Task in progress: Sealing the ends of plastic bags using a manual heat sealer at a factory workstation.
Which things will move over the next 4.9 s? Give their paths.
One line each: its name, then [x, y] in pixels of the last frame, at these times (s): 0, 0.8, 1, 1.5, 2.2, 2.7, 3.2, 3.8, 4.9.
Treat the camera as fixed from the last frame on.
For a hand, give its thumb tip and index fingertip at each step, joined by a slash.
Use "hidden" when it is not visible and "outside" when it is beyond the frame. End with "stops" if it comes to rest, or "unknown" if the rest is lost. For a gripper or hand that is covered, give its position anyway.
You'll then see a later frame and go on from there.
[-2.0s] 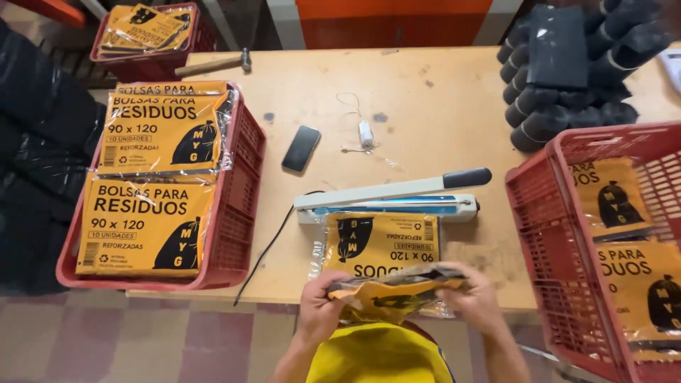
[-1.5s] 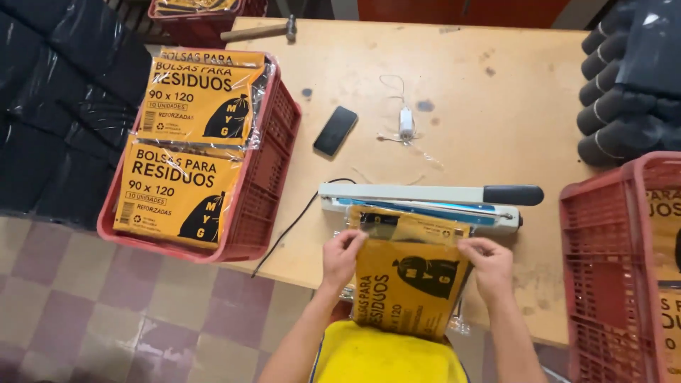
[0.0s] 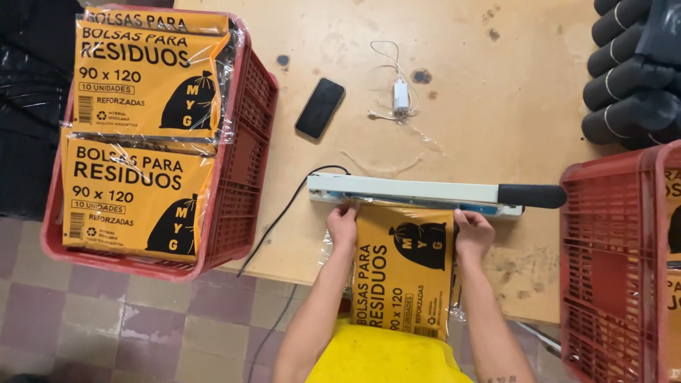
yellow pack of garbage bags: [402, 271] [397, 266] [398, 266] [396, 268] [400, 266] [397, 264] [397, 268] [403, 274] [294, 320]
white heat sealer with black handle: [420, 195] [420, 195] [420, 195] [420, 195] [413, 194] [411, 194] [410, 195] [422, 190] [406, 191]
left hand: [360, 205]/[356, 205] [353, 202]/[349, 203] [352, 203]/[349, 204] [347, 205]/[349, 202] [351, 203]/[353, 203] [350, 204]/[349, 204] [360, 211]/[355, 211] [383, 246]/[371, 228] [237, 313]/[231, 280]
right hand: [457, 213]/[458, 214] [455, 210]/[453, 215] [459, 211]/[458, 215] [537, 143]/[547, 134] [498, 166]/[503, 173] [496, 164]/[501, 172] [493, 165]/[499, 174] [527, 155]/[534, 155] [352, 317]/[360, 311]

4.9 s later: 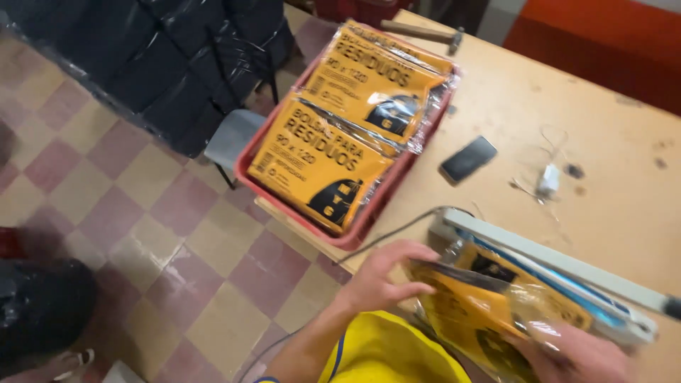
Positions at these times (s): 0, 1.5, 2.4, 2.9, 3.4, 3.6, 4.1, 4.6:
yellow pack of garbage bags: [473, 319] hidden hidden hidden [304, 155] stops
yellow pack of garbage bags: outside outside outside outside outside outside [489, 349] [487, 325]
right hand: [511, 347]/[518, 345] outside outside outside outside outside [578, 377]/[577, 373] [554, 293]/[555, 296]

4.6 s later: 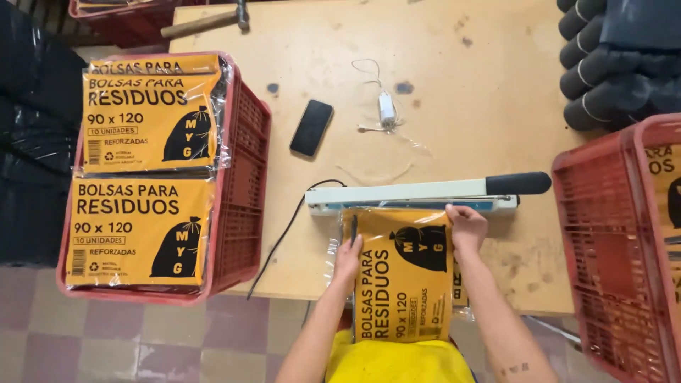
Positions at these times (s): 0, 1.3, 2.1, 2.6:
right hand: [448, 206]/[449, 208] [487, 164]/[505, 165] [485, 166]/[497, 170] [485, 167]/[494, 173]

